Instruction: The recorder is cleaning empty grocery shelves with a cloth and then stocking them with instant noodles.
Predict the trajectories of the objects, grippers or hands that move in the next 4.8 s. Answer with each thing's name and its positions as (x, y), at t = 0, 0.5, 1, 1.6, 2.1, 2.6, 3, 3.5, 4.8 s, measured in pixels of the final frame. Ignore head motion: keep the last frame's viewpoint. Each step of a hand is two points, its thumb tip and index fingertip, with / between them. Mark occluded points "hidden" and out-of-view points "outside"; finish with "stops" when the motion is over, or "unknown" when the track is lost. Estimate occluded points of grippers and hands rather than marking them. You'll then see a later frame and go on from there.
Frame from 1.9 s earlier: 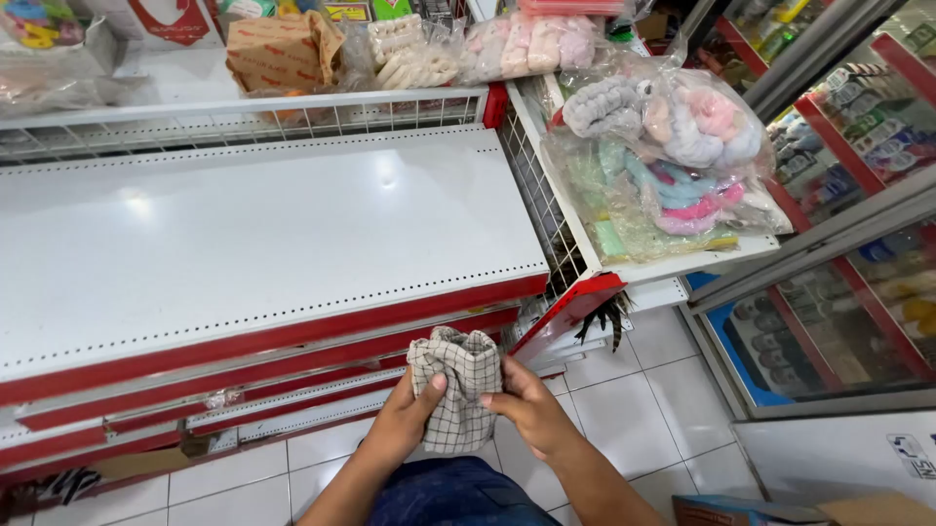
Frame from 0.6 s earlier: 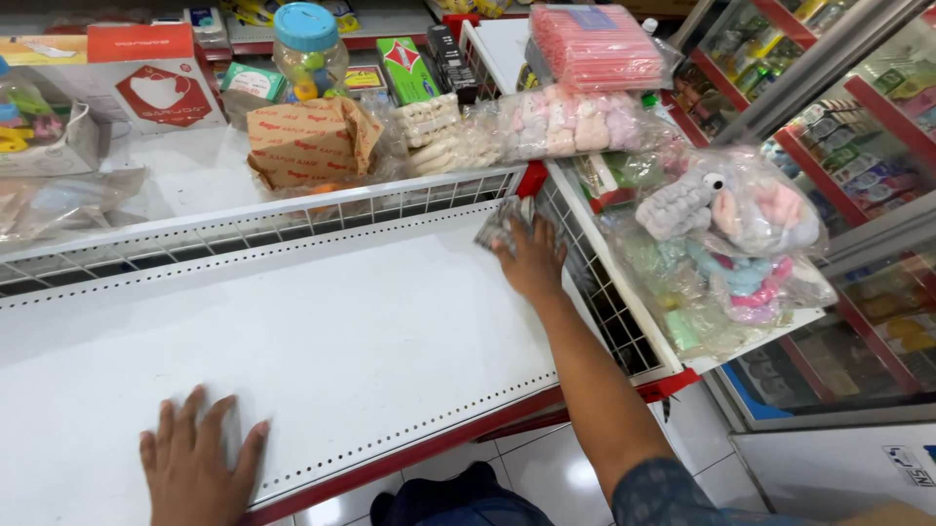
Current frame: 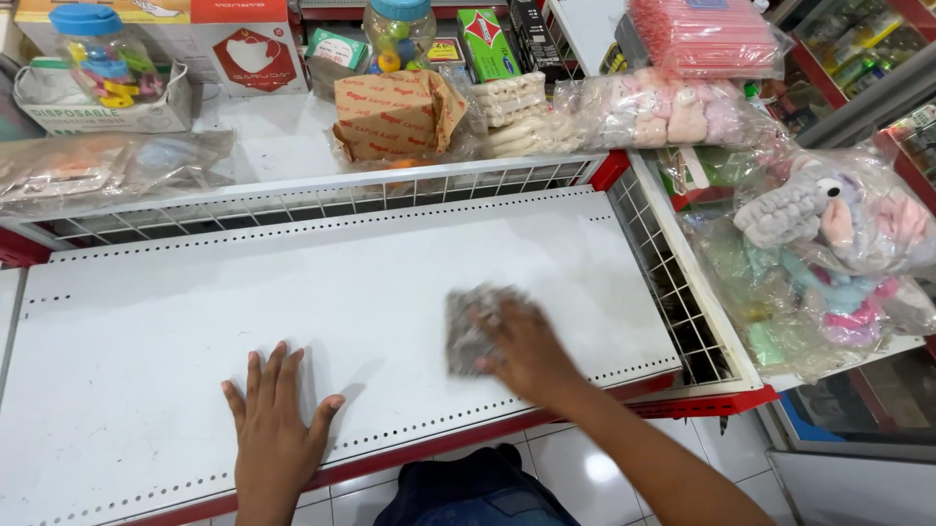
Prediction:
checkered cleaning cloth: (480, 327) (321, 383) (584, 198) (640, 355) (451, 352) (249, 455) (246, 286) (240, 482) outside
left hand: (343, 393)/(297, 355) (323, 407)/(270, 356) (335, 405)/(303, 366) (339, 394)/(309, 360) (283, 421)/(276, 394) (180, 428)/(165, 397) (124, 429)/(123, 395) (37, 497)/(121, 450) outside
right hand: (475, 362)/(470, 310) (315, 451)/(306, 402) (565, 218)/(583, 195) (600, 386)/(617, 355) (443, 390)/(433, 351) (270, 514)/(225, 500) (237, 332)/(223, 282) outside outside

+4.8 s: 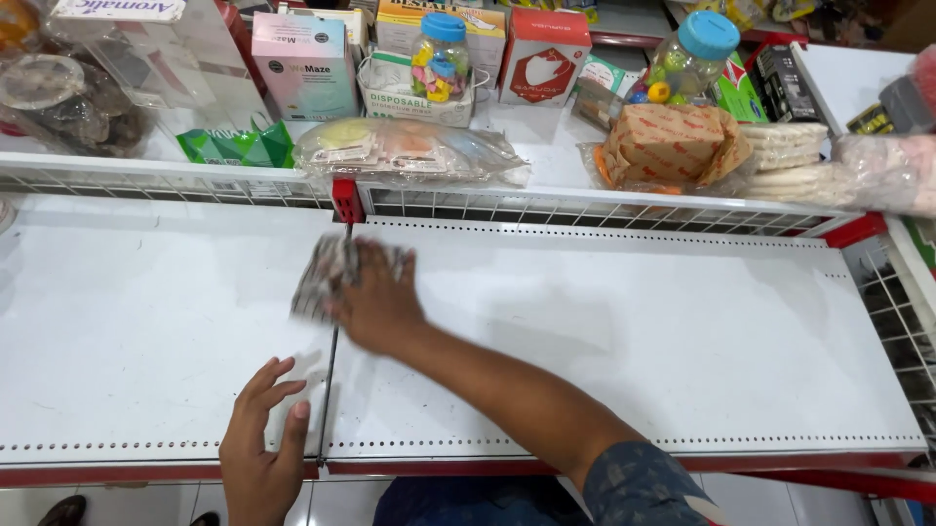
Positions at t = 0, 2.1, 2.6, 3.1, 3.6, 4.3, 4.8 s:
checkered cleaning cloth: (339, 278) (317, 455) (194, 477) (49, 502) outside outside outside
left hand: (303, 403)/(299, 390) (354, 476)/(325, 449) unknown
right hand: (326, 313)/(328, 283) (505, 409)/(491, 363) (498, 401)/(488, 359) (363, 395)/(369, 364) outside outside/(13, 253) outside

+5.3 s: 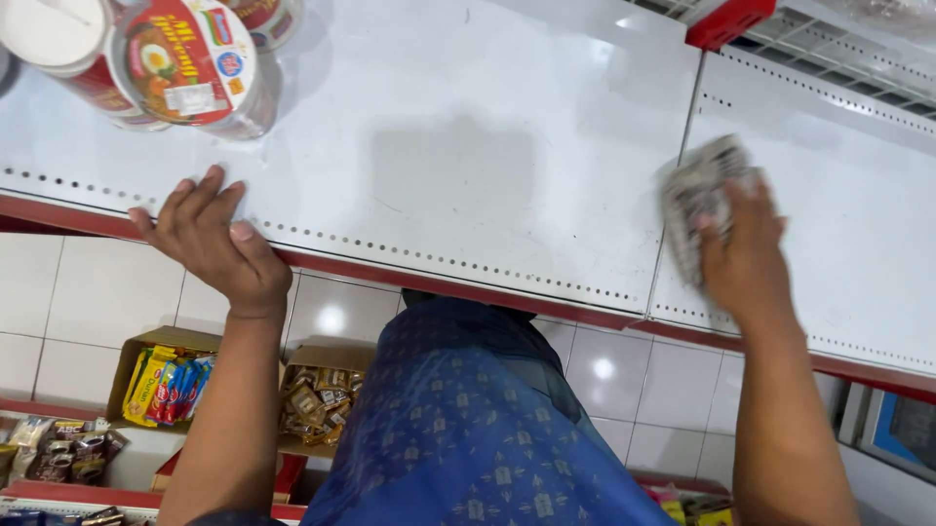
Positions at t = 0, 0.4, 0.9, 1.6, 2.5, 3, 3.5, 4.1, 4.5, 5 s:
checkered cleaning cloth: (705, 207) (602, 101) (853, 197) (421, 341) (395, 327) outside (153, 235) (393, 324) (654, 248) (893, 266)
left hand: (241, 217)/(247, 188) (260, 234)/(261, 205) (262, 232)/(264, 201) (290, 272)/(265, 254) (378, 394)/(353, 384) (324, 461)/(319, 453) (329, 471)/(325, 463) (358, 374)/(354, 367) (547, 308)/(549, 299) (768, 248)/(789, 243)
right hand: (698, 219)/(722, 182) (580, 148)/(619, 83) (824, 200)/(871, 182) (428, 355)/(412, 343) (413, 326)/(376, 316) outside unknown

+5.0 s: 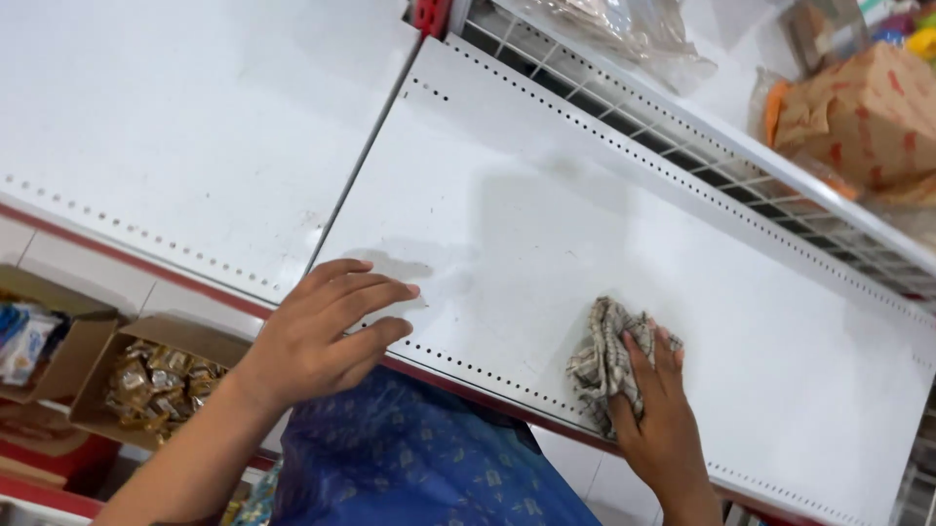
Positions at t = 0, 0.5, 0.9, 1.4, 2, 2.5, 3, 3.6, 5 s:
checkered cleaning cloth: (614, 359) (676, 357) (697, 348) (584, 410) outside outside outside outside outside
Indomie instant noodle packet: hidden hidden hidden hidden outside outside outside outside (325, 360)
left hand: (389, 328)/(397, 327) (369, 319)/(402, 282) (353, 312)/(400, 259) (453, 377)/(491, 329) (460, 419)/(481, 387) outside outside outside (241, 384)/(295, 370)
right hand: (612, 395)/(621, 335) (631, 366)/(688, 357) (657, 344)/(700, 360) (548, 403)/(565, 407) outside outside outside outside outside/(83, 507)

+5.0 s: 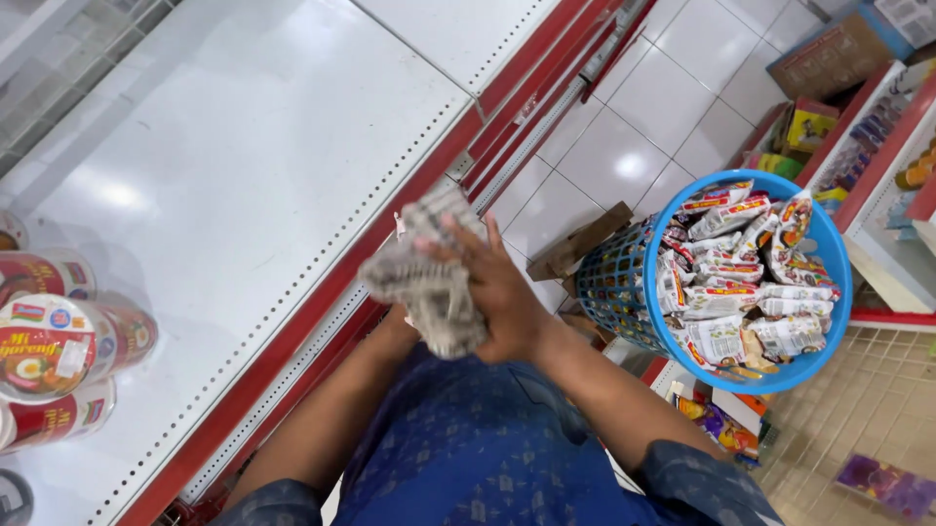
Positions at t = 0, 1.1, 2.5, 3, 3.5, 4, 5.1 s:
checkered cleaning cloth: (431, 292) (343, 170) (307, 114) (311, 116) (310, 106) (298, 104) (432, 114)
Indomie instant noodle packet: (434, 219) (274, 195) hidden hidden (143, 129) (60, 114) (88, 140)
left hand: (425, 278)/(433, 243) (290, 232)/(244, 206) unknown
right hand: (440, 328)/(419, 281) (335, 182)/(329, 166) (279, 113)/(290, 106) (285, 115)/(292, 107) (284, 104)/(290, 97) (268, 94)/(279, 90) (453, 96)/(429, 99)

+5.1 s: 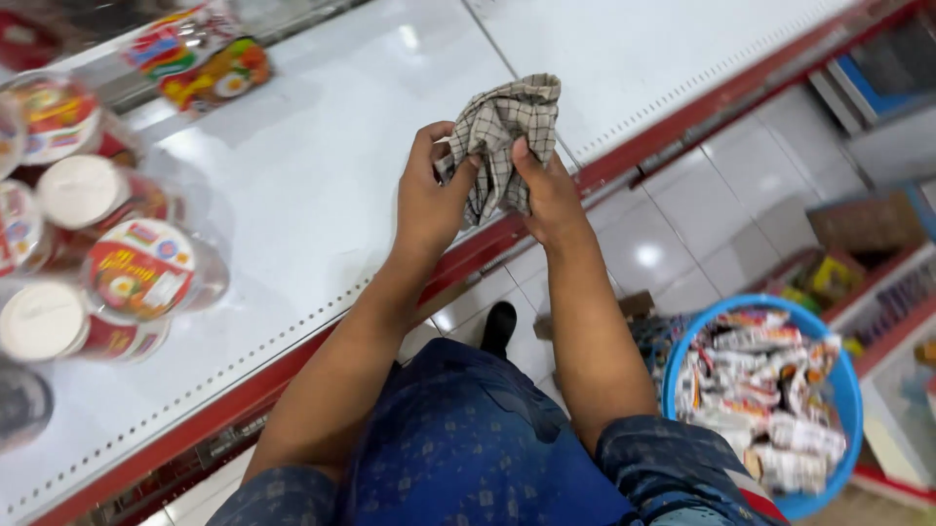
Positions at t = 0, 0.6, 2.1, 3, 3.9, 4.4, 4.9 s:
checkered cleaning cloth: (500, 143) (754, 314) (845, 362) (836, 404) (653, 308) (446, 194) (346, 76)
Indomie instant noodle packet: hidden hidden (803, 357) (781, 354) (601, 256) (341, 154) (229, 58)
left hand: (481, 158)/(460, 133) (723, 305)/(703, 280) (824, 318)/(850, 345) (767, 324)/(785, 355) (531, 217)/(564, 236) (290, 169)/(290, 173) (160, 66)/(166, 73)
right hand: (524, 134)/(501, 130) (763, 330)/(768, 315) (823, 387)/(826, 363) (866, 448)/(850, 401) (629, 269)/(621, 246) (401, 146)/(407, 142) (277, 24)/(284, 7)

